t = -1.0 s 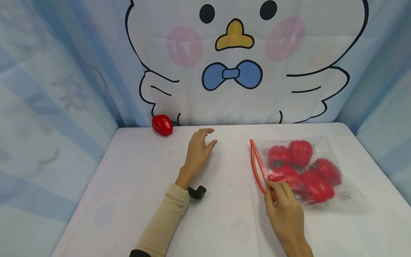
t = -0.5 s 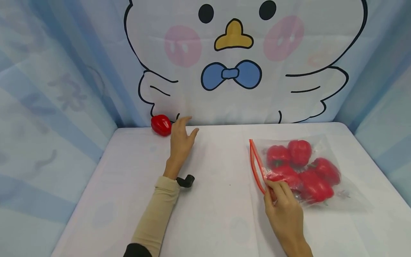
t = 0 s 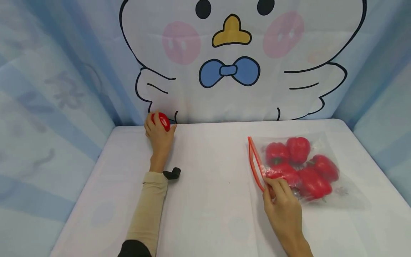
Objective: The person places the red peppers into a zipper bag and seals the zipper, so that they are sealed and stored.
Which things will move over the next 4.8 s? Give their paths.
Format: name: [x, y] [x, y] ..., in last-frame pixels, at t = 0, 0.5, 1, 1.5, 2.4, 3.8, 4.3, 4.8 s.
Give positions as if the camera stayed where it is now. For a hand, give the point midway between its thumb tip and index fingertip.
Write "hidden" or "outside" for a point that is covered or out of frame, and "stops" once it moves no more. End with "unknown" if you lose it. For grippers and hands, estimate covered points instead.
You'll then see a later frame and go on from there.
red bell pepper: [161, 121] [160, 123] [160, 122] [159, 122] [187, 118] [229, 149] [238, 159] [245, 162]
left hand: [170, 118] [163, 122] [162, 122] [161, 121] [183, 115] [226, 144] [236, 153] [244, 157]

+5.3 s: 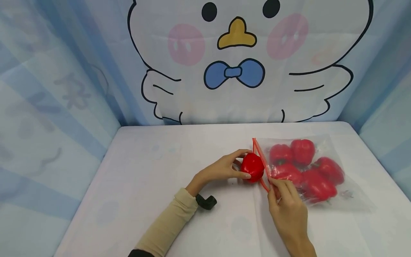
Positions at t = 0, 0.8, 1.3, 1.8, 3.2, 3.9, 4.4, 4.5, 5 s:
red bell pepper: [252, 168] [261, 158] [263, 158] [264, 159] [269, 155] [271, 157] [275, 158] [275, 158] [280, 157]
left hand: [252, 163] [259, 157] [259, 158] [258, 159] [263, 157] [260, 157] [264, 160] [265, 159] [270, 160]

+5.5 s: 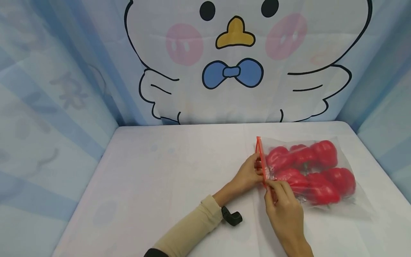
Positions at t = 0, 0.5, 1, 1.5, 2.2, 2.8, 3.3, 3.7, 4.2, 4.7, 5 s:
left hand: [267, 167] [267, 167] [255, 155] [257, 151] [262, 151] [270, 160] [267, 164] [265, 167] [258, 170] [266, 206] [267, 209]
right hand: [267, 185] [267, 185] [266, 187] [266, 189] [264, 188] [264, 189] [263, 188] [263, 190] [276, 205] [270, 214] [270, 215]

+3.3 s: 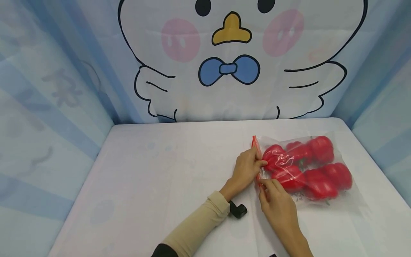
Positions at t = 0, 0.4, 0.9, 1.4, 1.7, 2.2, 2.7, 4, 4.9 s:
left hand: [264, 161] [263, 164] [255, 167] [263, 203] [264, 206] [265, 202] [266, 202] [266, 196] [263, 183]
right hand: [260, 185] [260, 187] [273, 201] [267, 211] [267, 211] [267, 205] [265, 203] [267, 210] [264, 207]

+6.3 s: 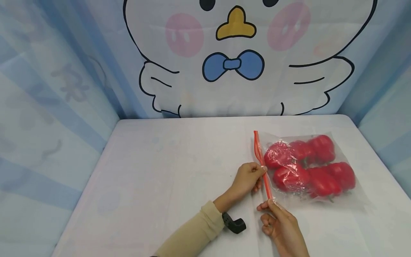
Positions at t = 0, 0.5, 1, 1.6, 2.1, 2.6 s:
left hand: [265, 172] [264, 165] [261, 157] [258, 148] [257, 142] [256, 139]

